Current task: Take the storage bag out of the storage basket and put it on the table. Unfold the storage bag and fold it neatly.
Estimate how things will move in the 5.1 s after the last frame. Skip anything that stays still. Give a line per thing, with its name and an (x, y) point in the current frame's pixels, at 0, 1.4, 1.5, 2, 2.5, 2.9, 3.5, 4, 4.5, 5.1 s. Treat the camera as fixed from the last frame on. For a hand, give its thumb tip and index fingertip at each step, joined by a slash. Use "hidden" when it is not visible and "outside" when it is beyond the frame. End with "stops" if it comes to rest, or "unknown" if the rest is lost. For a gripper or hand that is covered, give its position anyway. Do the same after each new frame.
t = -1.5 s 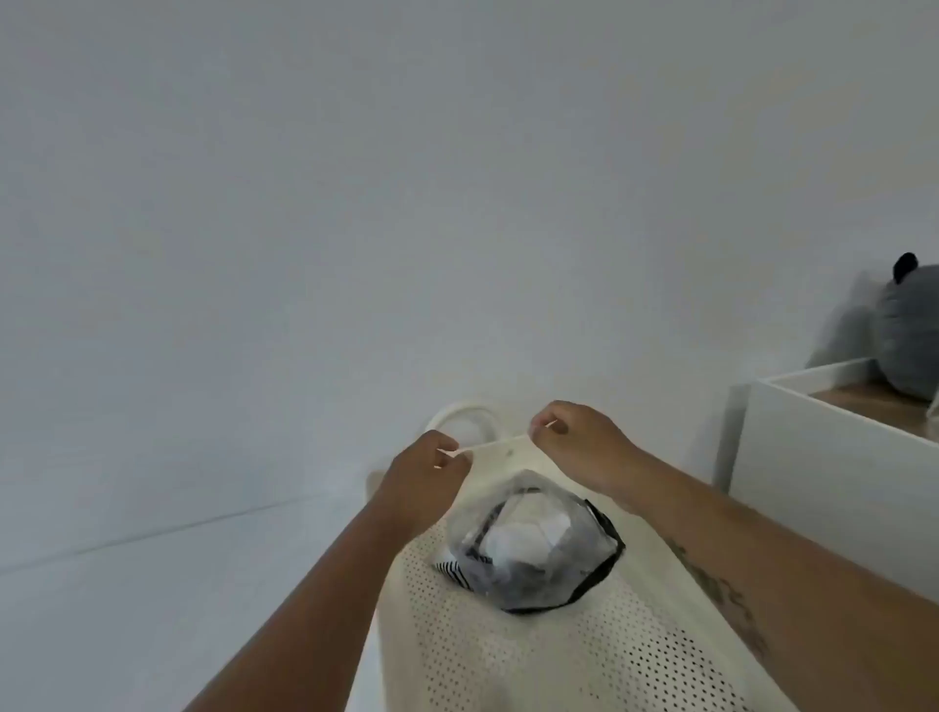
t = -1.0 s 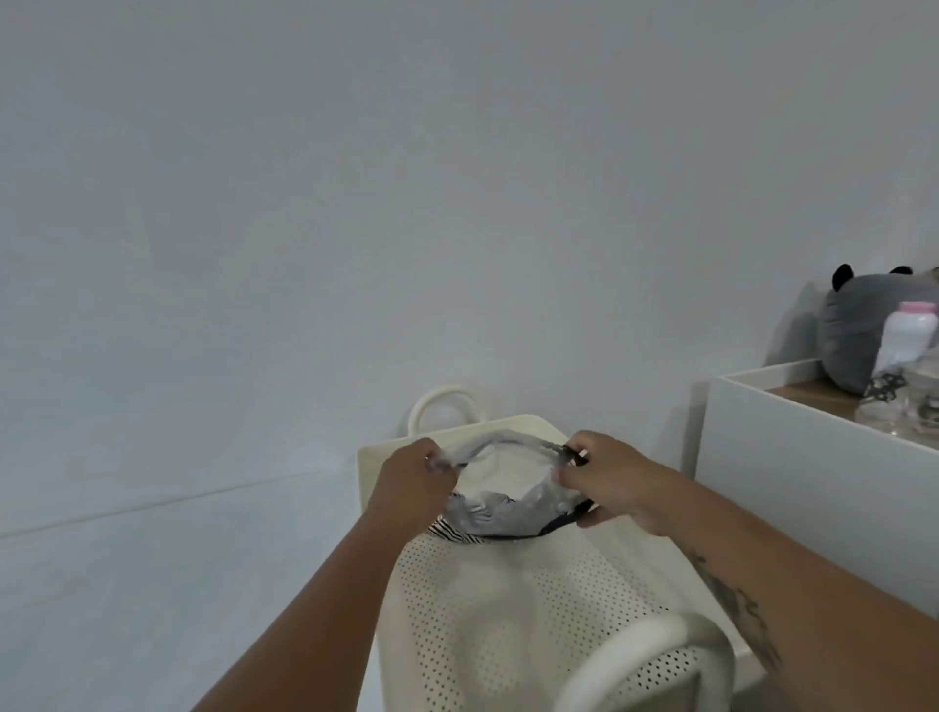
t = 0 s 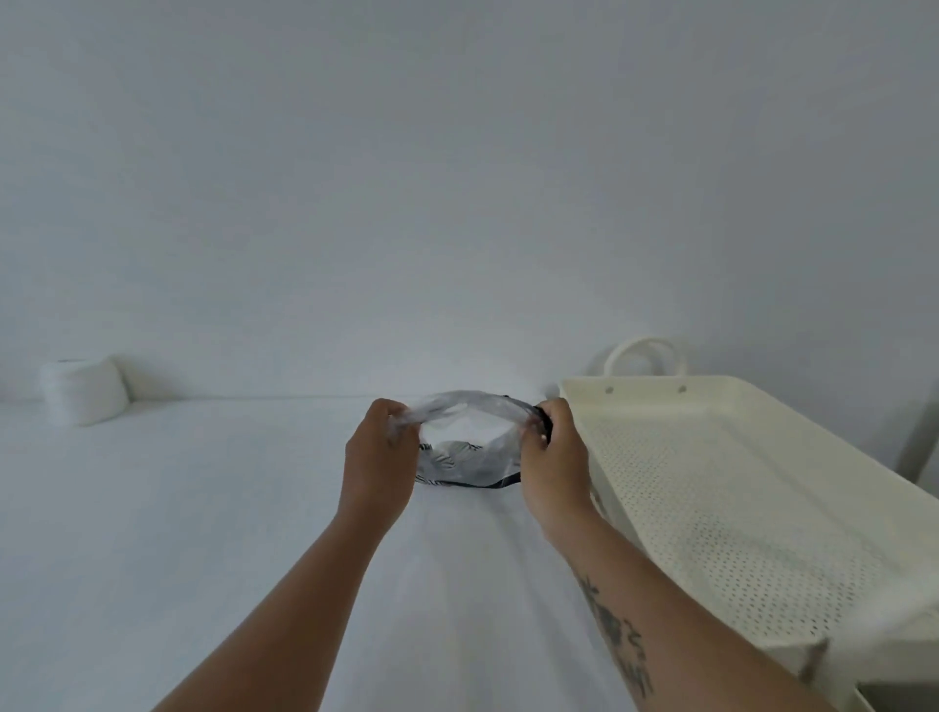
clear zip storage bag with black stripes: (469, 440) (445, 477) (448, 474) (452, 486) (452, 478) (448, 447) (437, 461) (426, 448) (415, 456) (416, 459)
left hand: (406, 425)/(413, 425) (376, 456)/(377, 457) (389, 454)/(389, 451) (414, 478)/(420, 482) (386, 449)/(398, 446) (376, 432)/(386, 434) (351, 451)/(348, 446) (348, 431)/(339, 420) (345, 445)/(333, 425) (428, 472)/(427, 462)
right hand: (535, 420)/(530, 427) (502, 463)/(510, 468) (507, 459)/(512, 463) (508, 455)/(502, 450) (518, 456)/(506, 450) (506, 446)/(522, 434) (525, 465)/(510, 445) (507, 455)/(508, 421) (506, 462)/(492, 448) (490, 464)/(476, 455)

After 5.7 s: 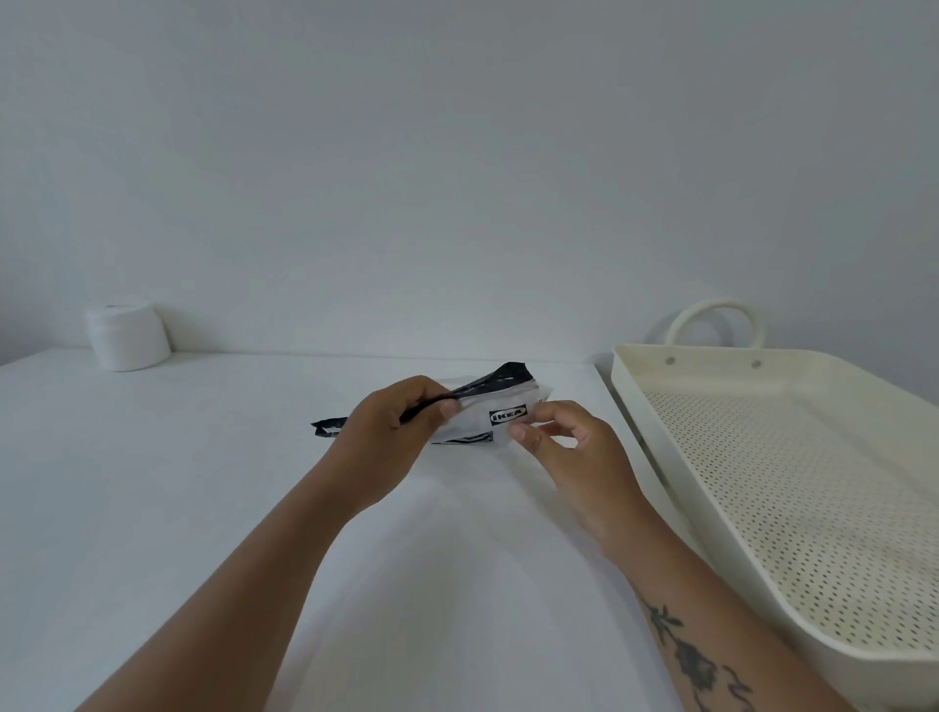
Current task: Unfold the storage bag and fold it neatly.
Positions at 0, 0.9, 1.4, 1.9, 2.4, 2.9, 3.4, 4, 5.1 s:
clear zip storage bag with black stripes: (462, 415) (448, 403) (453, 422) (451, 441) (453, 453) (455, 456) (459, 473) (458, 466) (482, 454)
left hand: (450, 401)/(452, 418) (402, 374)/(407, 386) (462, 377)/(457, 375) (469, 394)/(468, 408) (475, 415)/(479, 419) (481, 419)/(484, 426) (484, 424)/(482, 433) (477, 421)/(479, 428) (488, 421)/(482, 425)
right hand: (511, 421)/(518, 421) (513, 438)/(514, 446) (502, 440)/(504, 436) (487, 424)/(490, 440) (491, 414)/(486, 416) (492, 420)/(486, 417) (494, 422)/(489, 425) (493, 419)/(492, 423) (519, 412)/(516, 418)

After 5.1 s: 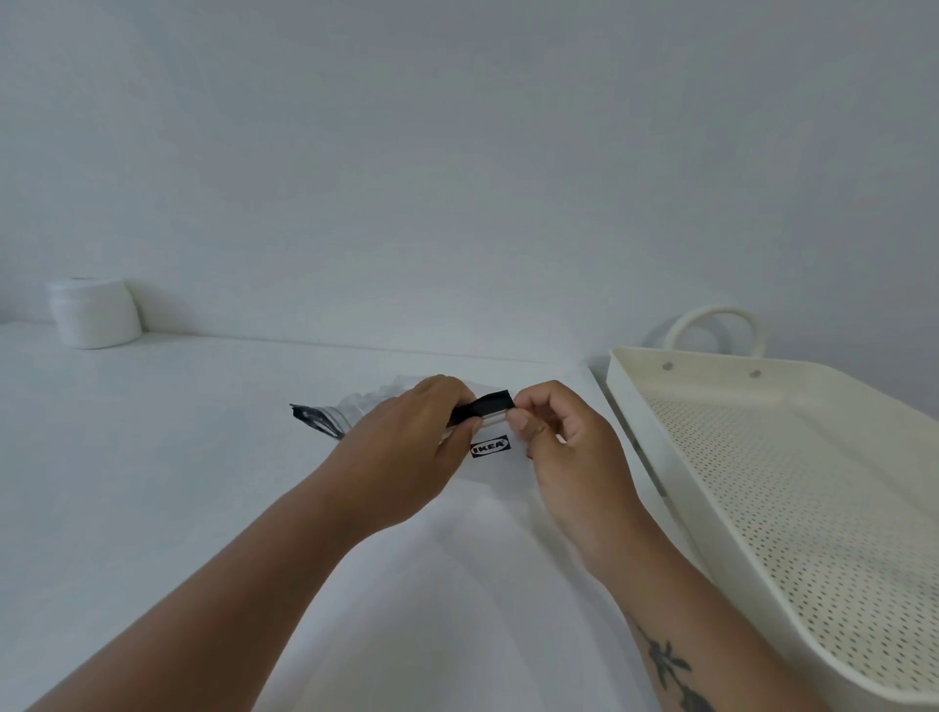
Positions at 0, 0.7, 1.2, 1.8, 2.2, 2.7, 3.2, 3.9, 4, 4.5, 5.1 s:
clear zip storage bag with black stripes: (469, 452) (480, 446) (477, 444) (477, 438) (480, 444) (466, 430) (486, 432) (479, 427) (484, 425) (484, 432) (491, 423)
left hand: (478, 416)/(470, 421) (476, 421)/(473, 427) (474, 429)/(467, 429) (455, 430)/(449, 432) (474, 431)/(467, 434) (448, 418)/(439, 425) (469, 434)/(466, 437) (463, 433)/(461, 432) (471, 432)/(469, 432) (459, 424)/(459, 424) (458, 431)/(459, 428)
right hand: (511, 408)/(508, 414) (531, 399)/(528, 409) (491, 428)/(494, 401) (523, 421)/(519, 413) (502, 425)/(495, 420) (526, 415)/(518, 419) (520, 419)/(512, 429) (501, 419)/(488, 425) (506, 418)/(493, 427) (509, 412)/(510, 431) (507, 419)/(501, 407)

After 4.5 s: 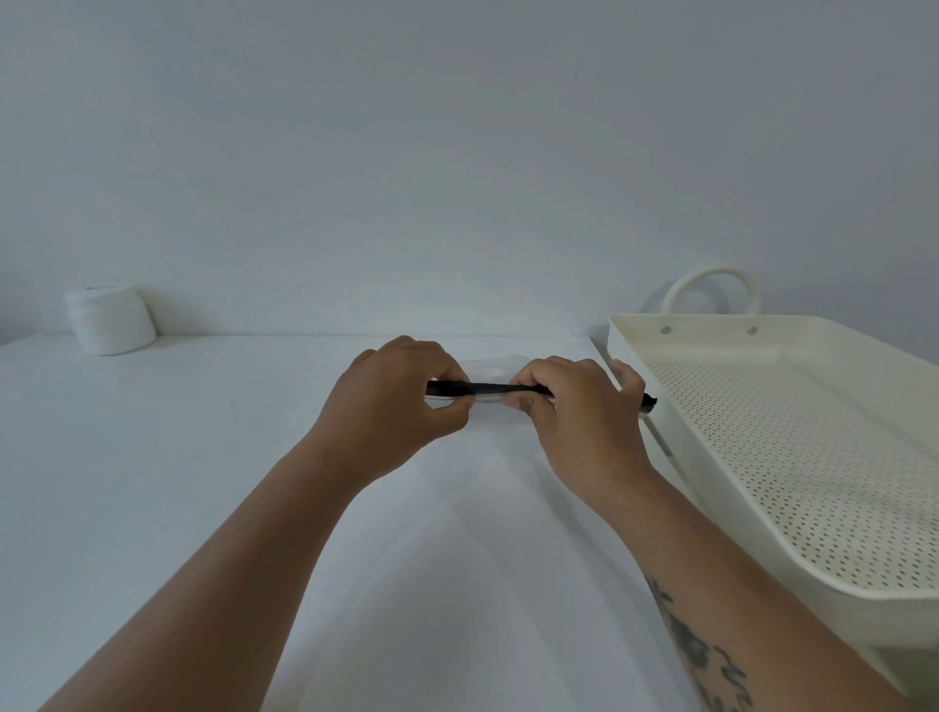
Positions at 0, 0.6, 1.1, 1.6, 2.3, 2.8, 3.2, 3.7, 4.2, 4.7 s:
clear zip storage bag with black stripes: (491, 399) (497, 391) (505, 397) (505, 389) (506, 391) (491, 406) (479, 419) (489, 415) (472, 387) (441, 392)
left hand: (468, 394)/(468, 394) (467, 401)/(468, 397) (461, 387)/(459, 384) (462, 393)/(451, 382) (477, 418)/(451, 413) (488, 371)/(478, 350) (467, 389)/(462, 392) (462, 384)/(457, 388) (395, 327)/(396, 337) (488, 374)/(474, 331)
right hand: (514, 380)/(515, 397) (513, 386)/(506, 376) (519, 388)/(521, 398) (535, 368)/(531, 374) (518, 349)/(517, 366) (498, 373)/(500, 381) (494, 401)/(505, 413) (520, 397)/(526, 409) (576, 386)/(573, 394) (530, 378)/(530, 383)

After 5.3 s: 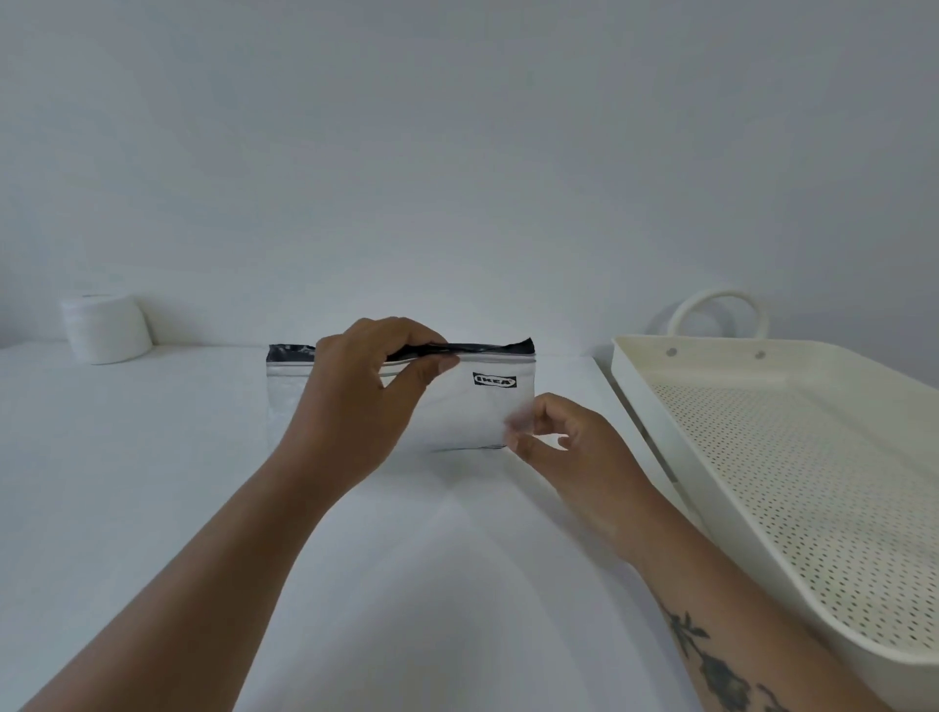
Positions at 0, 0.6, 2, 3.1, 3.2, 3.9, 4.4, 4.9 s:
clear zip storage bag with black stripes: (425, 402) (461, 443) (456, 522) (458, 566) (472, 560) (473, 562) (467, 555) (473, 547)
left hand: (449, 355)/(456, 358) (462, 414)/(463, 423) (415, 547)/(429, 516) (388, 486)/(398, 447) (392, 489)/(398, 450) (416, 511)/(397, 461) (374, 479)/(398, 464) (409, 542)/(401, 496)
right hand: (508, 435)/(508, 437) (516, 406)/(518, 413) (565, 577)/(605, 617) (416, 482)/(409, 444) (418, 484)/(416, 449) (486, 490)/(501, 442) (431, 494)/(428, 434) (462, 559)/(484, 485)

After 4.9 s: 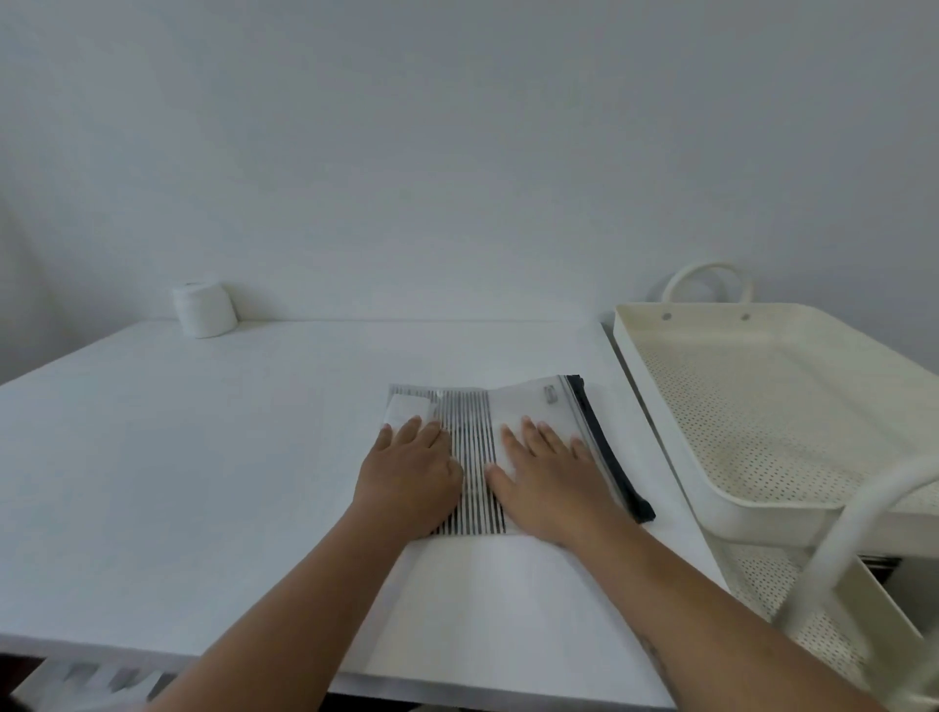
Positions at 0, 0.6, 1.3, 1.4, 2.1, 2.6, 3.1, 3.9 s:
clear zip storage bag with black stripes: (496, 460) (496, 466) (498, 464) (497, 462) (499, 456) (497, 454) (494, 465) (481, 442)
left hand: (453, 454)/(445, 427) (428, 425)/(429, 399) (435, 427)/(428, 404) (430, 427)/(427, 402) (433, 429)/(424, 399) (440, 431)/(430, 402) (502, 462)/(476, 423) (493, 437)/(476, 402)
right hand: (488, 464)/(504, 420) (445, 406)/(439, 383) (524, 399)/(536, 373) (504, 396)/(511, 361) (554, 427)/(566, 395) (517, 483)/(532, 433) (516, 438)/(515, 403) (511, 432)/(509, 400)

